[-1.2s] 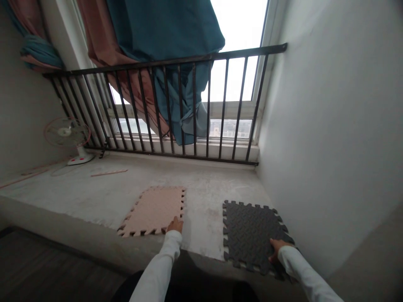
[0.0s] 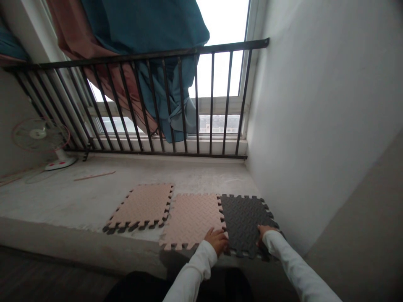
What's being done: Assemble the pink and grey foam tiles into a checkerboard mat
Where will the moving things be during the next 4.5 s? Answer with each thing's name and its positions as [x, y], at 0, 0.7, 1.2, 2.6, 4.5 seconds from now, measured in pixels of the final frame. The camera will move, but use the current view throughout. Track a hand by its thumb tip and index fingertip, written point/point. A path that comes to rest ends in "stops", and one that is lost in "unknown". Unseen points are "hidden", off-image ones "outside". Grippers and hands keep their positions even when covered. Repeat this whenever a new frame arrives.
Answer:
grey foam tile: [246, 222] [245, 223] [244, 223] [245, 224] [249, 232]
left hand: [227, 249]/[229, 246] [217, 255]/[222, 251] [215, 255]/[221, 250] [174, 222]/[163, 223] [223, 225]/[218, 214]

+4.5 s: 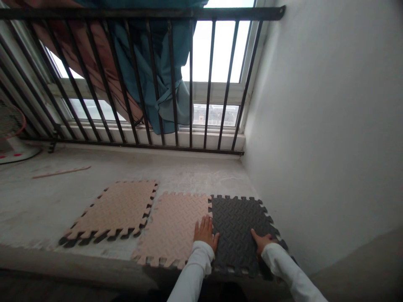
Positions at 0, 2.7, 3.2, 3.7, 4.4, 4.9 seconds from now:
pink foam tile: [178, 227] [181, 218] stops
pink foam tile: [117, 207] [239, 214] [238, 203] [235, 190] [232, 181] [231, 180]
right hand: [257, 259]/[249, 231] [229, 230]/[241, 221] [229, 219]/[239, 211] [229, 206]/[238, 200] [227, 193]/[235, 189] [227, 196]/[237, 190]

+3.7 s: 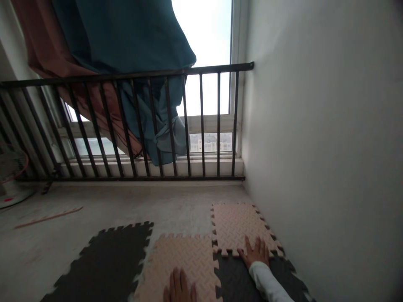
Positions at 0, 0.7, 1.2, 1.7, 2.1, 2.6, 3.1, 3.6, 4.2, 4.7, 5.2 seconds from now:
pink foam tile: [241, 226] [235, 213] stops
right hand: [237, 248]/[247, 237] [233, 230]/[241, 222] [233, 234]/[244, 224] [236, 249]/[245, 236] [240, 247]/[247, 234] [242, 246]/[247, 234] [246, 242]/[254, 233] [246, 245]/[254, 232] [252, 240]/[262, 232] [252, 240]/[258, 232] [237, 240]/[235, 232]

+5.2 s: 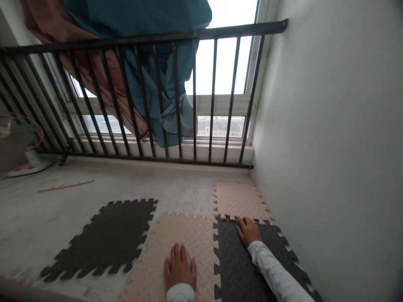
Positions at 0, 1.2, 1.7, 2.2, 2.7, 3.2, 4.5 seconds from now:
grey foam tile: [110, 237] [110, 237] [110, 237] [110, 237] [110, 237] [110, 235] [192, 196]
left hand: [188, 260]/[182, 246] [188, 260]/[183, 245] [188, 259]/[183, 246] [188, 258]/[183, 246] [171, 255]/[174, 243] [134, 237]/[144, 232] [213, 207]/[216, 201]
right hand: [240, 225]/[238, 217] [218, 229]/[221, 217] [218, 228]/[226, 216] [246, 225]/[253, 217] [248, 228]/[256, 218] [248, 227]/[254, 217] [247, 226]/[253, 216]

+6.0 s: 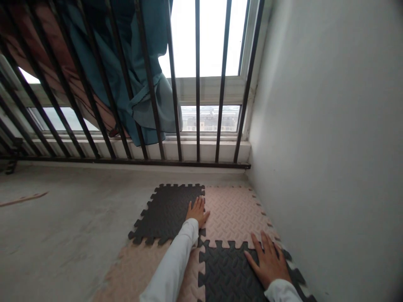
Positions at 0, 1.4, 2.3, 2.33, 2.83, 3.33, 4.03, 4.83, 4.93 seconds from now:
left hand: [208, 211]/[203, 199] [209, 209]/[206, 198] [201, 249]/[188, 232] [201, 249]/[186, 233] [175, 248]/[162, 237] [164, 250]/[155, 235] [138, 245]/[138, 231] [204, 247]/[203, 228] [189, 242]/[188, 225]

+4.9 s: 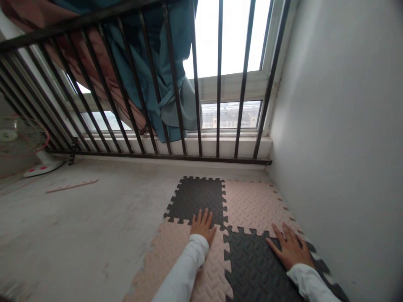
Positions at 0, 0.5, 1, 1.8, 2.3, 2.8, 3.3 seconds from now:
grey foam tile: [198, 199] [198, 199] [198, 199] [198, 196] [199, 184] [134, 227] [130, 242]
left hand: [214, 227]/[211, 213] [174, 223]/[167, 216] [175, 224]/[169, 216] [189, 204]/[185, 204] [190, 189]/[188, 186] [98, 235]/[98, 242] outside
right hand: [268, 240]/[275, 225] [269, 240]/[275, 225] [235, 231]/[248, 221] unknown

